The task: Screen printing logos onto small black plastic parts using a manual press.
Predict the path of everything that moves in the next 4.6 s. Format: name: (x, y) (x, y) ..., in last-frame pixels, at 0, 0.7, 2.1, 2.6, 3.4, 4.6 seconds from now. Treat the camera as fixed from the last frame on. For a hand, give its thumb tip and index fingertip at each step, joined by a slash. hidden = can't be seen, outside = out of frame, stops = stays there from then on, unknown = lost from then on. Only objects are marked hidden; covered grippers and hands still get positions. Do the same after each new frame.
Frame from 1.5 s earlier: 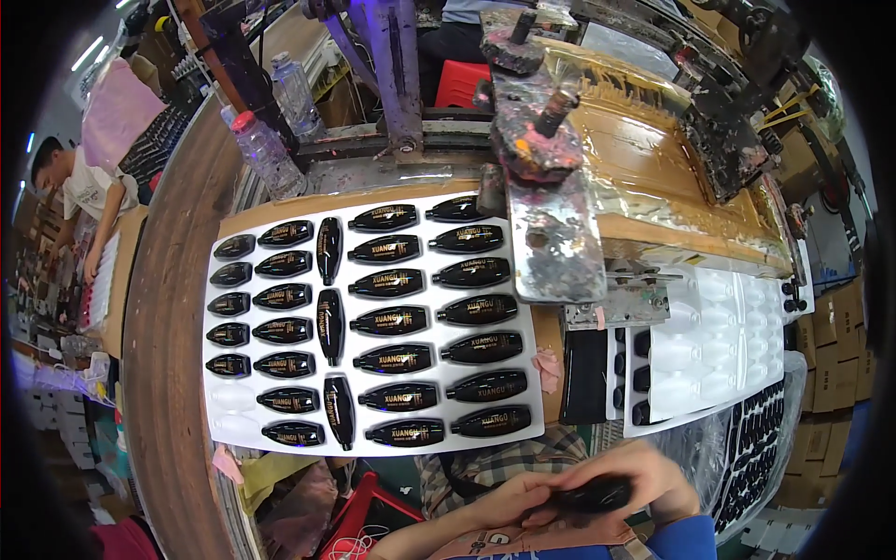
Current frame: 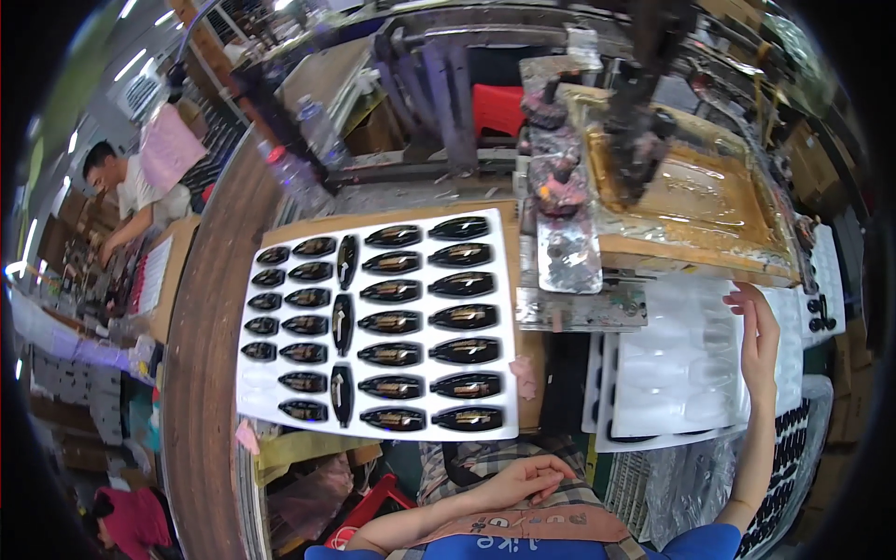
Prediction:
glossy black oval plastic part: hidden (774, 254) (590, 260) hidden hidden (264, 389)
glossy black oval plastic part: hidden hidden hidden hidden (768, 247) (595, 258)
left hand: (557, 477)/(571, 478) (511, 425)/(521, 409) (225, 382)/(220, 375) (240, 376)/(239, 370) (400, 266)/(397, 249) (228, 382)/(238, 385)
right hand: (745, 300)/(735, 293) (767, 260)/(783, 252) (630, 276)/(635, 248) (779, 251)/(778, 238) (765, 241)/(770, 240) (620, 283)/(623, 248)

